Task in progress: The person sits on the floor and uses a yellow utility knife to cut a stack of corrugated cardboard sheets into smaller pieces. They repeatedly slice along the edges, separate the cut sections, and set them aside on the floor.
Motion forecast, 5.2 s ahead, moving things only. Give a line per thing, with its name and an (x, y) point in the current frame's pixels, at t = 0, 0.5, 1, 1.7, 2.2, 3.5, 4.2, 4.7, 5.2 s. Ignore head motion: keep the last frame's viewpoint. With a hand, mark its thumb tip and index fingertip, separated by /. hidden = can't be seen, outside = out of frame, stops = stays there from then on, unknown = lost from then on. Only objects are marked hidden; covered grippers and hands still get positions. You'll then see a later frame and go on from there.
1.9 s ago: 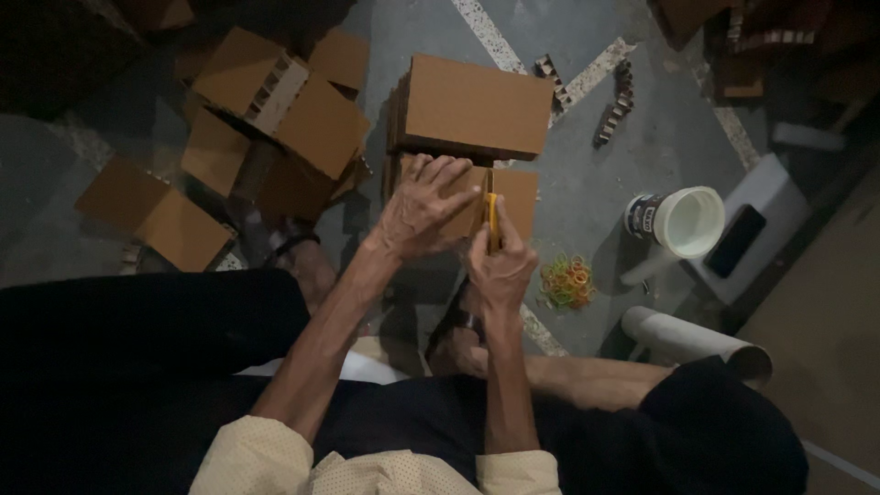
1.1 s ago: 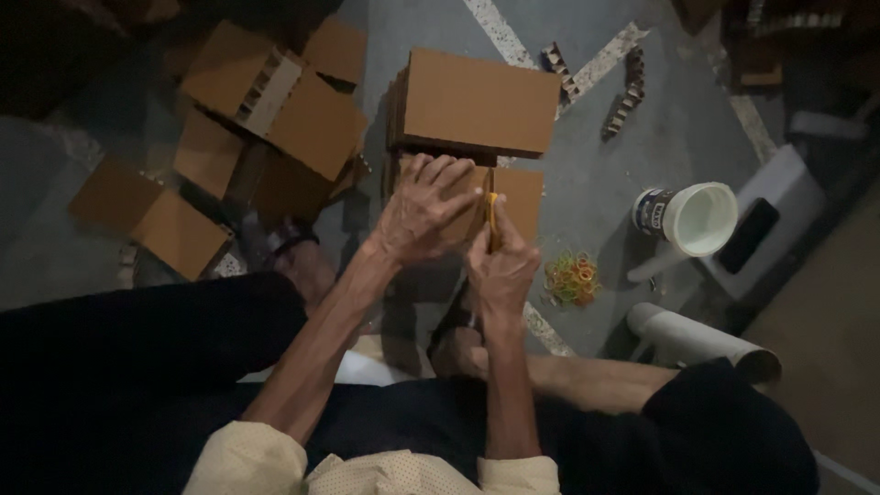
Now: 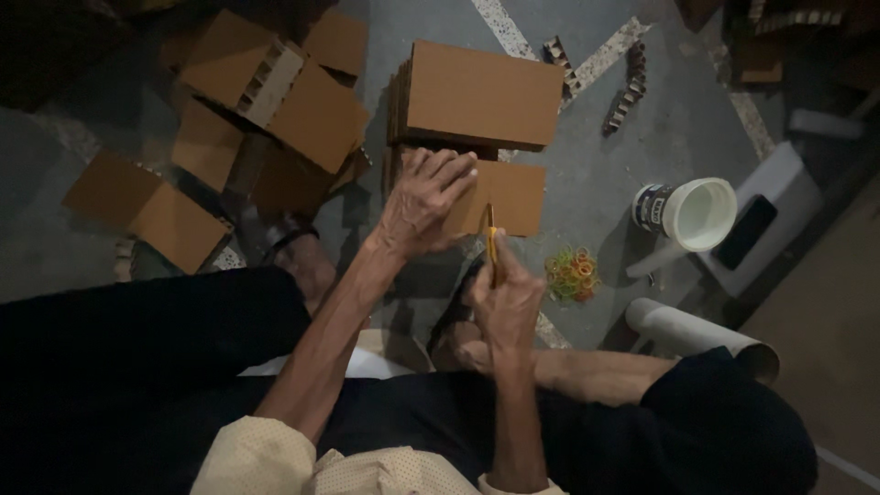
yellow utility knife: (492, 247) (486, 290) (500, 211) (498, 208) (485, 277) (507, 297) (529, 268) (596, 272) (518, 262)
brown honeycomb cardboard sheet: (474, 197) (476, 196) (474, 205) (474, 201) (477, 201) (451, 289) (451, 288) (408, 255) (203, 73)
narrow cardboard strip: hidden hidden hidden hidden hidden (482, 260) (508, 247) (563, 267) outside
left hand: (465, 227)/(472, 171) (457, 222)/(469, 175) (460, 235)/(471, 179) (461, 232)/(472, 179) (462, 224)/(472, 179) (455, 295)/(466, 271) (463, 294)/(476, 265) (389, 256)/(383, 194) (383, 214)/(330, 149)
right hand: (492, 265)/(501, 226) (485, 313)/(484, 287) (501, 220)/(513, 187) (506, 222)/(501, 202) (475, 291)/(489, 262) (474, 273)/(493, 262) (513, 249)/(503, 254) (573, 250)/(571, 261) (502, 257)/(528, 243)

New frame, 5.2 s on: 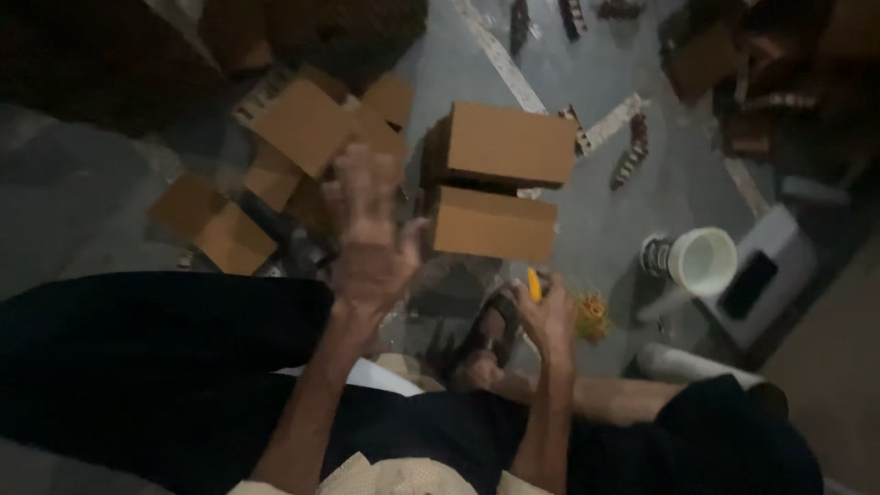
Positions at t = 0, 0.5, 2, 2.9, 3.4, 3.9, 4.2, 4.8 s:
yellow utility knife: (533, 285) (544, 258) (524, 237) (506, 259) (506, 307) (523, 243) (522, 239) (525, 233)
brown honeycomb cardboard sheet: (510, 143) (521, 143) (505, 216) (503, 216) (499, 219) (500, 227) (502, 224) (506, 220)
left hand: (417, 227)/(380, 167) (496, 197)/(508, 126) (473, 250)/(497, 186) (476, 246)/(496, 190) (471, 255)/(496, 194) (485, 241)/(509, 205) (481, 240)/(509, 205) (480, 234)/(506, 201)
right hand: (519, 279)/(543, 268) (531, 267)/(548, 250) (515, 256)/(539, 228) (499, 275)/(509, 243) (498, 317)/(519, 285) (519, 248)/(534, 220) (519, 247)/(533, 218) (521, 240)/(531, 209)

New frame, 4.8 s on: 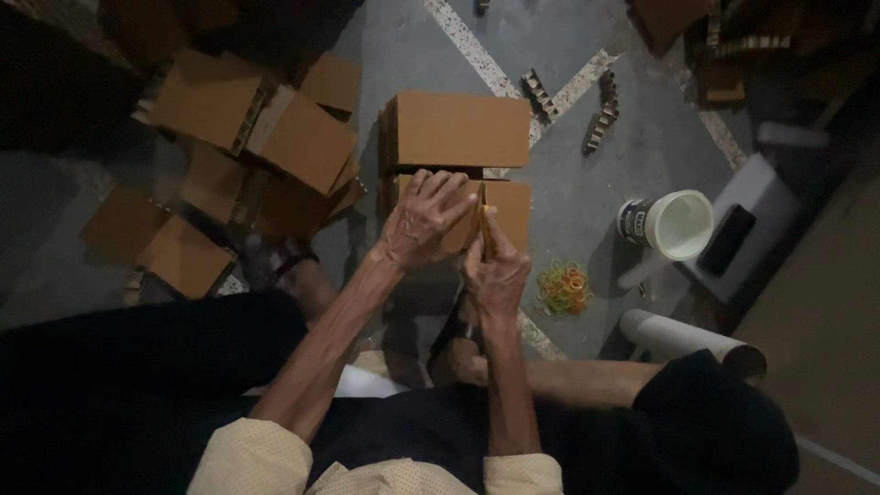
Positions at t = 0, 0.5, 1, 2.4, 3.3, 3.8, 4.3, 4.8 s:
yellow utility knife: (487, 227) (488, 227) (485, 255) (489, 221) (565, 292) (485, 333) (501, 305) (521, 297)
brown honeycomb cardboard sheet: (465, 216) (465, 220) (469, 221) (464, 226) (508, 263) (453, 322) stops
narrow cardboard strip: hidden hidden hidden hidden hidden (474, 305) (479, 291) (485, 287)
left hand: (443, 229)/(467, 194) (450, 241)/(469, 188) (453, 250)/(470, 193) (451, 246)/(469, 199) (490, 280)/(494, 201) (465, 267)/(451, 256) (478, 271)/(457, 260) (466, 301)/(475, 272)
right hand: (483, 234)/(491, 201) (485, 235)/(491, 205) (483, 272)/(488, 236) (491, 234)/(499, 204) (545, 274)/(552, 270) (491, 276)/(472, 283) (475, 278)/(495, 257) (494, 260)/(507, 255)

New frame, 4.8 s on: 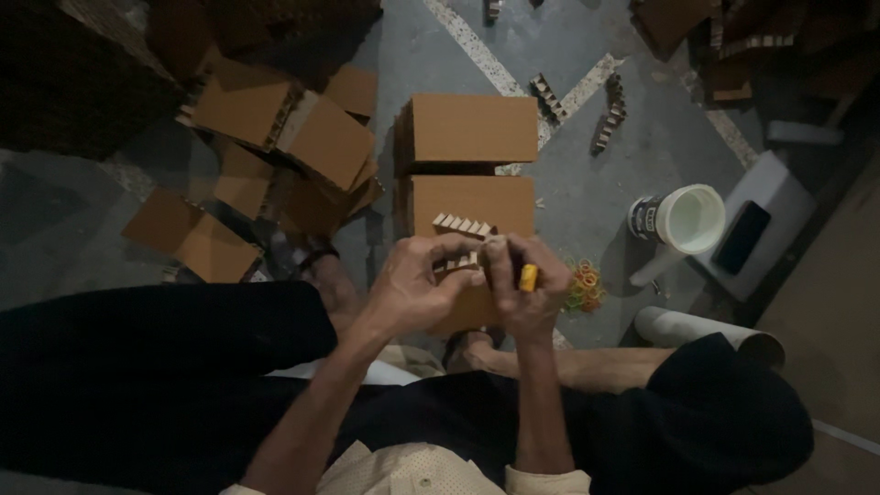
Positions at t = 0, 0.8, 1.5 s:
yellow utility knife: (528, 278) (540, 261) (479, 203)
brown honeycomb cardboard sheet: (463, 264) (212, 58) (212, 58)
narrow cardboard strip: (492, 257) (516, 30) (516, 30)
left hand: (474, 277)/(483, 250) (303, 198)/(236, 154) (442, 239)/(451, 188)
right hand: (501, 242)/(513, 238) (521, 249)/(541, 253) (481, 213)/(490, 187)

